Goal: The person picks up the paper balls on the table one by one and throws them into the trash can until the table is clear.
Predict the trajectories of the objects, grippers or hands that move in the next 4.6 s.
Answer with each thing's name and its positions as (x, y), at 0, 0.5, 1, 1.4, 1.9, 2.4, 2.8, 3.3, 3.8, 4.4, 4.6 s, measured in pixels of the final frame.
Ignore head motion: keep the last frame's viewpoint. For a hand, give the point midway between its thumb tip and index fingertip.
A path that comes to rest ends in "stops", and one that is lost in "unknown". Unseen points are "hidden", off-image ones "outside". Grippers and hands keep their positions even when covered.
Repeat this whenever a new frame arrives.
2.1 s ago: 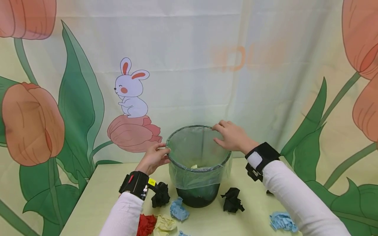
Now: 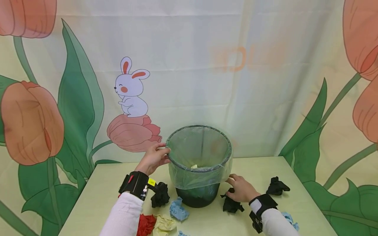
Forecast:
black paper ball: (232, 203) (228, 202) (227, 207) (228, 208) (227, 208) (228, 208) (229, 208) (235, 199) (240, 185) (243, 167) (243, 163)
right hand: (217, 178) (215, 188) (214, 195) (214, 198) (215, 199) (216, 199) (218, 197) (223, 190) (228, 177) (231, 161) (232, 158)

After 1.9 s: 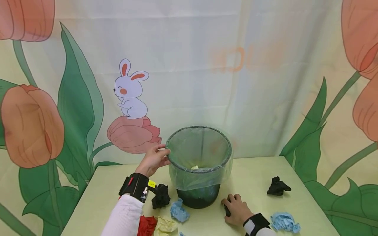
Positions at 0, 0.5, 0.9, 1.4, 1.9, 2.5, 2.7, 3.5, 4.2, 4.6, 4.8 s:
black paper ball: (228, 209) (228, 209) (230, 208) (235, 200) (240, 185) (243, 167) (243, 163) (244, 148) (240, 138) (237, 134) (233, 133)
right hand: (215, 200) (217, 199) (218, 197) (224, 191) (229, 177) (232, 161) (232, 158) (232, 146) (228, 136) (225, 134) (222, 133)

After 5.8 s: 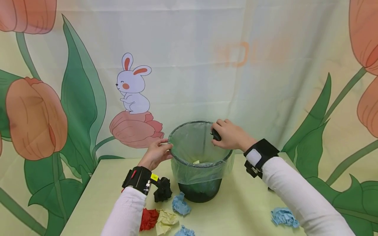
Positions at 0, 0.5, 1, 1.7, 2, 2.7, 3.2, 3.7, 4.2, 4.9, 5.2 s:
blue paper ball: (285, 217) (285, 217) (285, 217) (285, 217) (285, 217) (285, 217) (285, 217) (285, 217) (277, 214) (275, 215) (273, 214)
right hand: (206, 134) (200, 138) (201, 137) (224, 133) (232, 138) (241, 159) (247, 177) (255, 192) (258, 204) stops

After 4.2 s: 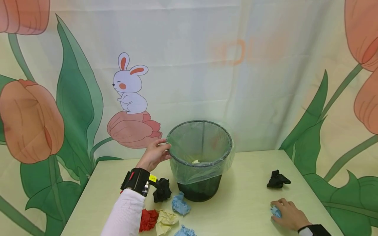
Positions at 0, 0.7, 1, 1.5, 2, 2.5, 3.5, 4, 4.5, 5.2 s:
blue paper ball: (276, 212) (274, 213) (272, 212) (269, 204) (266, 191) (258, 172) (246, 144) (242, 136) (232, 130) (217, 131)
right hand: (257, 202) (257, 203) (256, 203) (254, 195) (251, 182) (243, 165) (233, 142) (230, 135) (221, 129) (206, 130)

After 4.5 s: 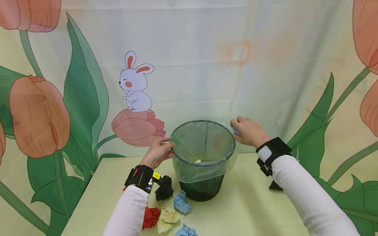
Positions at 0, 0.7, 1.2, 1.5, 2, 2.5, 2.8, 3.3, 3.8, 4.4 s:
blue paper ball: (236, 130) (221, 131) (211, 138) (208, 140) (207, 139) (208, 146) (211, 159) stops
right hand: (224, 129) (210, 130) (201, 136) (198, 139) (197, 139) (198, 138) (202, 136) (221, 130) (237, 137) (247, 152)

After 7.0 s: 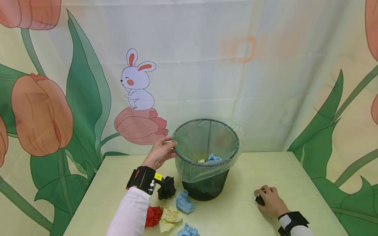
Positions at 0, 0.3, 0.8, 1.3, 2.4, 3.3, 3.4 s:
black paper ball: (261, 199) (259, 200) (258, 200) (255, 187) (261, 157) (257, 134) (254, 132)
right hand: (245, 190) (245, 191) (245, 191) (243, 180) (248, 154) (245, 133) (243, 131)

